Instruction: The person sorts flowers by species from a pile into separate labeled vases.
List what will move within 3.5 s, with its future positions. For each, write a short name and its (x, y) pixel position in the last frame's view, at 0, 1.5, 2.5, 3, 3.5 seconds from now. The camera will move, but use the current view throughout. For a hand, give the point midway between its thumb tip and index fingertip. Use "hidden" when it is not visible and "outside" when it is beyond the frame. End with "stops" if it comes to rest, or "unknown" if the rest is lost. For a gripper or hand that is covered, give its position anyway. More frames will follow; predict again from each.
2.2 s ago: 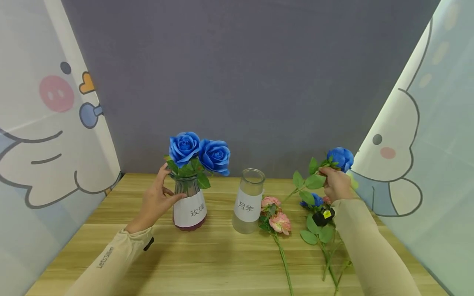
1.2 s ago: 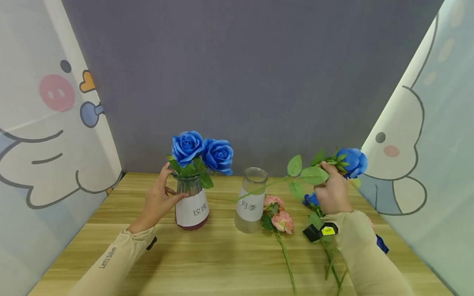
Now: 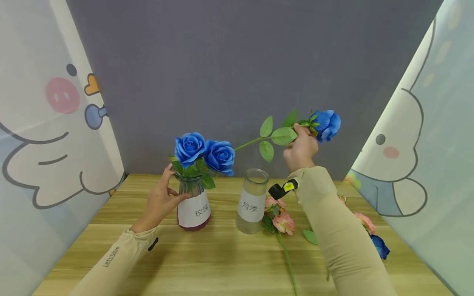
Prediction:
blue rose: (315, 126) (252, 116) (220, 137) stops
right hand: (303, 124) (236, 122) (216, 155) unknown

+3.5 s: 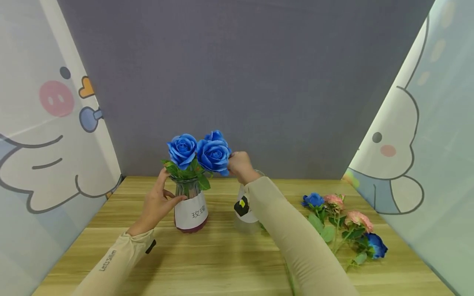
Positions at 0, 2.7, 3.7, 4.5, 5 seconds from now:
blue rose: (315, 206) (314, 206) (307, 196) (335, 181) (355, 169)
right hand: (227, 167) (321, 215) (314, 206) unknown

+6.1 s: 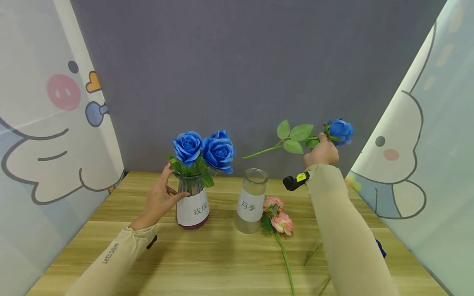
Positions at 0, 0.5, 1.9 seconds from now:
blue rose: (331, 134) (291, 127) (244, 107)
right hand: (327, 131) (285, 127) (237, 114)

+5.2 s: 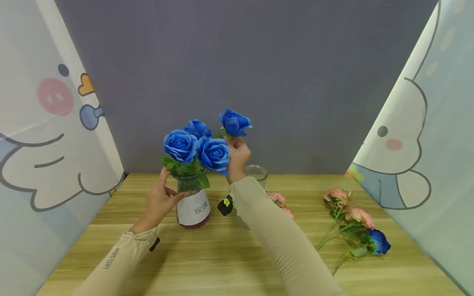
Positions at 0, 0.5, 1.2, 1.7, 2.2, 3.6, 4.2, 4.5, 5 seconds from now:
blue rose: (233, 130) (224, 107) hidden hidden (198, 132) stops
pink flower sprig: (284, 210) (284, 210) (284, 210) (284, 210) (284, 210) (284, 210) (284, 210) (284, 210) (277, 219)
left hand: (174, 181) (170, 180) (171, 179) (171, 179) (172, 181) (231, 191) (243, 183) (249, 186) (250, 189)
right hand: (222, 138) (219, 117) unknown

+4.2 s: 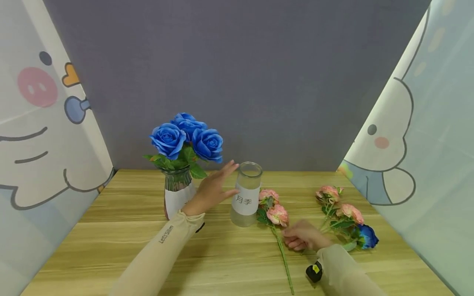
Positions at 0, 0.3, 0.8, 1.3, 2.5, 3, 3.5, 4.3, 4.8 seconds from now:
pink flower sprig: (273, 220) (273, 220) (272, 219) (277, 218) (311, 178) (334, 153) (340, 137) (327, 126) (309, 124)
left hand: (237, 181) (243, 184) (244, 187) stops
right hand: (283, 241) (281, 245) (273, 247) (273, 242) (294, 188) (311, 156) (316, 142) (304, 137) (286, 137)

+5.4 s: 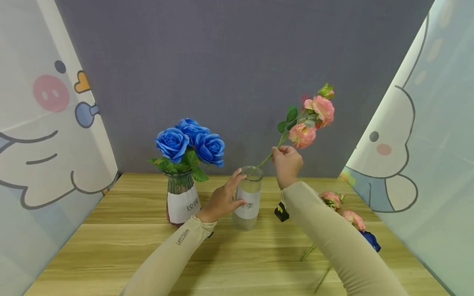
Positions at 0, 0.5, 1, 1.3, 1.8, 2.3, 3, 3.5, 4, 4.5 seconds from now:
pink flower sprig: (295, 132) (279, 142) (267, 145) (262, 152) (257, 162) stops
right hand: (275, 148) (264, 161) (258, 169) (256, 172) (277, 179) (312, 201) (330, 232) (321, 243) (321, 238) (322, 233)

